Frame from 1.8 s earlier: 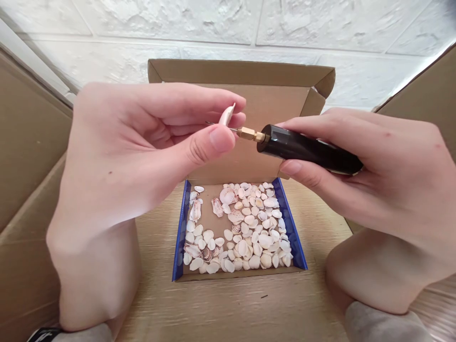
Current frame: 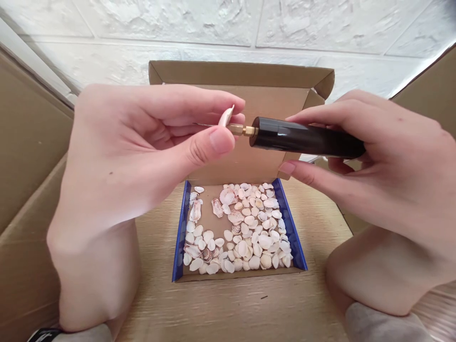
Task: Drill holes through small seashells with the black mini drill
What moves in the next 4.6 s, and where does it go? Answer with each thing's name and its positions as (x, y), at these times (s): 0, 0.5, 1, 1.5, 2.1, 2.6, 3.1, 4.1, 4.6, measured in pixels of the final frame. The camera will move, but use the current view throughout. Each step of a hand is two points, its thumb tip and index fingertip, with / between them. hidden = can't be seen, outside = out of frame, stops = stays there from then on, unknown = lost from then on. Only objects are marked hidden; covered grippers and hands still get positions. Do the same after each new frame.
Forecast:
small white seashell: (226, 118) (228, 116) (213, 96) (217, 97) (220, 104) (227, 118) stops
black mini drill: (299, 139) (303, 150) (343, 117) (317, 131) (299, 134) (293, 152) (316, 140) (301, 151) (302, 154)
right hand: (290, 163)/(286, 134) (294, 175)/(295, 152) (331, 136)/(337, 113) (313, 143)/(311, 141) (298, 152)/(300, 138) (269, 173)/(273, 142) (289, 155)/(290, 134) (282, 155)/(278, 148) (282, 159)/(279, 151)

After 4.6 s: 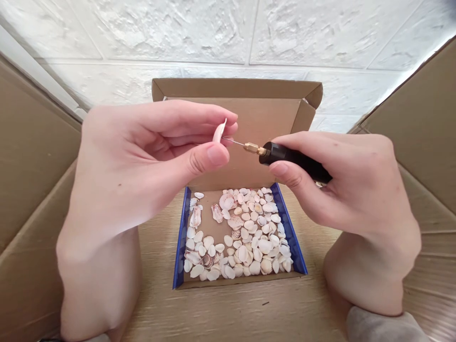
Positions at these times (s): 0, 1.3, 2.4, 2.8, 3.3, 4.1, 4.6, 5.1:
small white seashell: (219, 132) (219, 131) (219, 133) (220, 134) (220, 134) (237, 153) (242, 158) (240, 153)
black mini drill: (292, 161) (292, 156) (298, 152) (300, 155) (299, 152) (292, 165) stops
left hand: (237, 156)/(247, 121) (236, 157)/(241, 122) (233, 155)/(241, 124) (237, 154)/(240, 126) (233, 158)/(240, 126) (245, 181)/(261, 143) (258, 179)/(283, 143) (249, 176)/(263, 140)
right hand: (274, 165)/(272, 158) (263, 175)/(268, 151) (279, 158)/(278, 147) (274, 162)/(275, 152) (280, 158)/(274, 147) (269, 175)/(270, 169) (267, 176)/(266, 168) (270, 175)/(269, 167)

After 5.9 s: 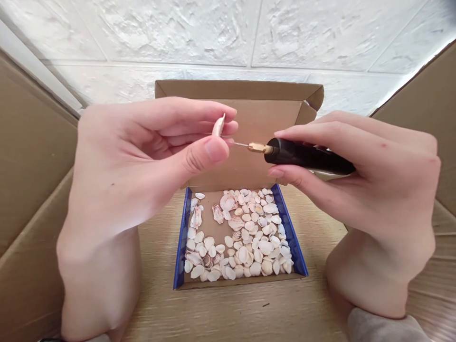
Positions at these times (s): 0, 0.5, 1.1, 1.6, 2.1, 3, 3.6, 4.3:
small white seashell: (218, 126) (227, 136) (225, 132) (224, 130) (224, 131) (228, 134) (229, 134) (231, 132)
black mini drill: (304, 156) (301, 155) (301, 160) (304, 149) (297, 157) (297, 157) (293, 164) (290, 151)
left hand: (236, 154)/(245, 117) (241, 162)/(252, 125) (241, 157)/(247, 123) (237, 157)/(244, 119) (238, 156)/(248, 118) (243, 158)/(250, 127) (245, 151)/(247, 128) (241, 153)/(250, 123)
right hand: (279, 166)/(278, 149) (279, 165)/(274, 149) (276, 171)/(272, 157) (287, 155)/(274, 133) (274, 167)/(273, 145) (275, 168)/(272, 154) (270, 177)/(270, 163) (265, 170)/(259, 134)

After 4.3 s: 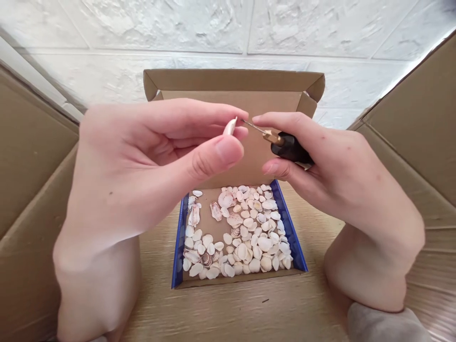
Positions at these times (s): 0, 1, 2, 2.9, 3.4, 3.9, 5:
small white seashell: (230, 127) (220, 122) (212, 121) stops
black mini drill: (291, 147) (294, 148) (296, 148) (317, 148) (327, 138) (323, 141) (319, 146)
left hand: (241, 150)/(250, 117) (233, 149)/(242, 109) (229, 148)/(237, 108) (231, 149)/(238, 109) (230, 151)/(240, 111) (228, 149)/(235, 108) (229, 151)/(239, 109)
right hand: (265, 167)/(258, 130) (274, 171)/(269, 136) (285, 165)/(281, 129) (308, 158)/(320, 144) (314, 150)/(328, 138) (309, 158)/(316, 138) (305, 158)/(299, 151)

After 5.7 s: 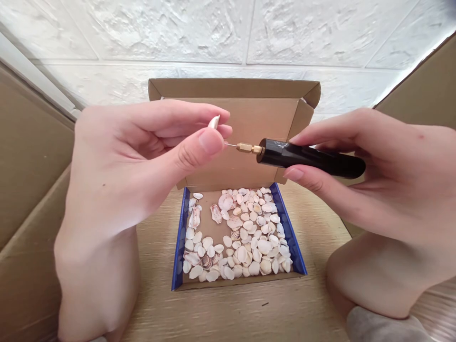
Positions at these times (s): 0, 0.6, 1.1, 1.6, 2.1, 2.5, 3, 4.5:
black mini drill: (304, 158) (304, 159) (302, 160) (293, 164) (311, 144) (315, 140) (313, 158) (308, 148)
right hand: (296, 166)/(293, 156) (295, 166)/(285, 152) (293, 167)/(291, 162) (284, 172)/(286, 164) (295, 160)/(297, 136) (303, 155)/(311, 132) (298, 157)/(297, 138) (288, 160)/(283, 142)

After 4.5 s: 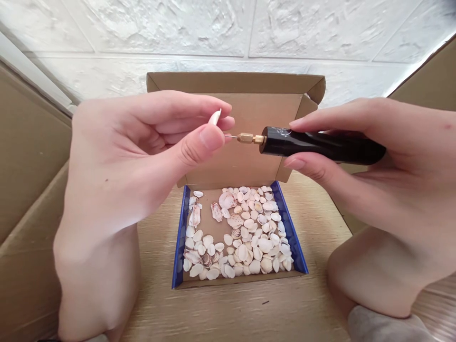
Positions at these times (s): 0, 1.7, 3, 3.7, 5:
small white seashell: (214, 118) (204, 106) (205, 108) (207, 113) (215, 118)
black mini drill: (313, 144) (308, 135) (325, 133) (321, 144) (316, 141)
left hand: (227, 152)/(232, 110) (230, 136)/(231, 96) (226, 131)/(226, 99) (228, 140)/(230, 105) (231, 144)/(239, 106)
right hand: (291, 156)/(286, 138) (294, 151)/(288, 116) (307, 155)/(311, 117) (307, 158)/(305, 131) (300, 160)/(304, 126)

